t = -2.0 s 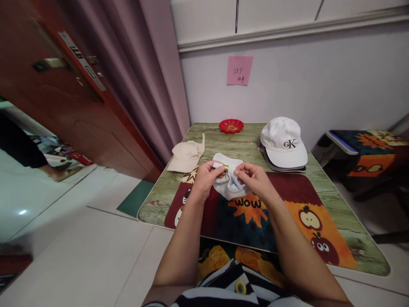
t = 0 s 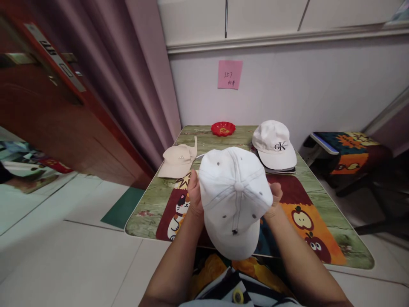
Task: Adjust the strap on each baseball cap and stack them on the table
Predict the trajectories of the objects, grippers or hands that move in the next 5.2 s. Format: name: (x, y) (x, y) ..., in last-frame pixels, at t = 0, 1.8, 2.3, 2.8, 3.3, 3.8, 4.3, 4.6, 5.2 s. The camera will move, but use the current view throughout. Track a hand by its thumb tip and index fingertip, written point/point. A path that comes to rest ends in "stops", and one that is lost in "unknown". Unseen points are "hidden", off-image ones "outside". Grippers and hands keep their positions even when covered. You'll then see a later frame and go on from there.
white baseball cap with small dark logo: (234, 198) (275, 140) stops
beige baseball cap: (177, 160) (177, 160) (177, 160) (197, 166) (224, 175) (236, 167) (226, 179) (225, 179) (227, 182)
left hand: (194, 170)/(213, 165) (215, 173)/(223, 171) (204, 164)/(203, 165) unknown
right hand: (273, 180)/(243, 177) (291, 148)/(307, 145) (266, 157)/(288, 146) (241, 179)/(246, 163) (242, 157)/(231, 160) (256, 157)/(254, 150) (257, 163)/(253, 165) (248, 164)/(248, 166) (234, 172)/(231, 175)

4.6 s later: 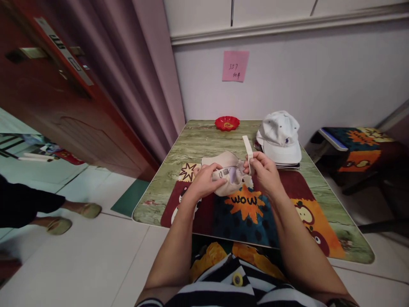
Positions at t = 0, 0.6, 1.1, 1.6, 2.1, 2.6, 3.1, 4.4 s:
left hand: (221, 179)/(223, 172) (228, 172)/(230, 166) (229, 170)/(234, 164) (220, 171)/(223, 167) (218, 171)/(221, 171) (229, 170)/(229, 165) (229, 171)/(229, 165) (231, 173)/(233, 168)
right hand: (249, 158)/(249, 160) (235, 165)/(232, 168) (233, 163)/(231, 166) (243, 160)/(240, 163) (237, 165)/(238, 171) (238, 165)/(236, 168) (239, 166)/(239, 170) (235, 170)/(235, 172)

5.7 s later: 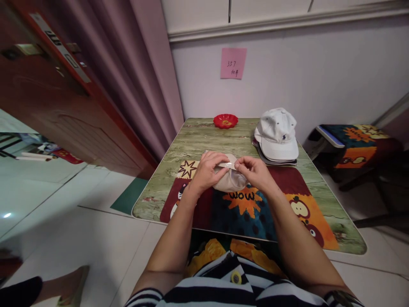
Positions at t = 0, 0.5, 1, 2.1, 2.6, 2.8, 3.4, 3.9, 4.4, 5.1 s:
beige baseball cap: (228, 173) (226, 175) (222, 174) (223, 172) (230, 168) (241, 178) (247, 164) (281, 112) (275, 126) (271, 128)
left hand: (228, 168)/(230, 164) (233, 166)/(234, 162) (225, 170)/(222, 169) (211, 178)/(211, 172) (203, 144)/(212, 146) (221, 155)/(224, 152) (217, 140)/(224, 138) (212, 169)/(207, 163) (213, 169)/(209, 163) (213, 171)/(207, 159)
right hand: (234, 166)/(235, 168) (239, 170)/(238, 176) (230, 167)/(230, 171) (239, 183)/(234, 179) (254, 141)/(245, 142) (260, 141)/(249, 146) (273, 159)/(268, 147) (302, 104)/(304, 103) (281, 114)/(310, 106) (261, 132)/(286, 120)

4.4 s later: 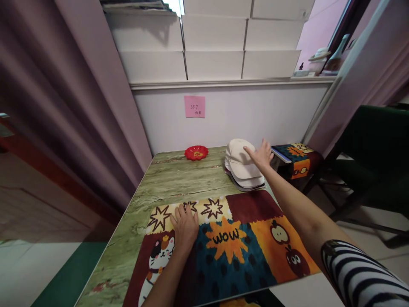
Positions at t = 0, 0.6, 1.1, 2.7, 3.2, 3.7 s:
left hand: (193, 213)/(188, 206) (194, 214)/(185, 201) (204, 162)/(197, 137) unknown
right hand: (245, 148)/(263, 140) (233, 164)/(250, 151) (219, 157)/(228, 130) unknown

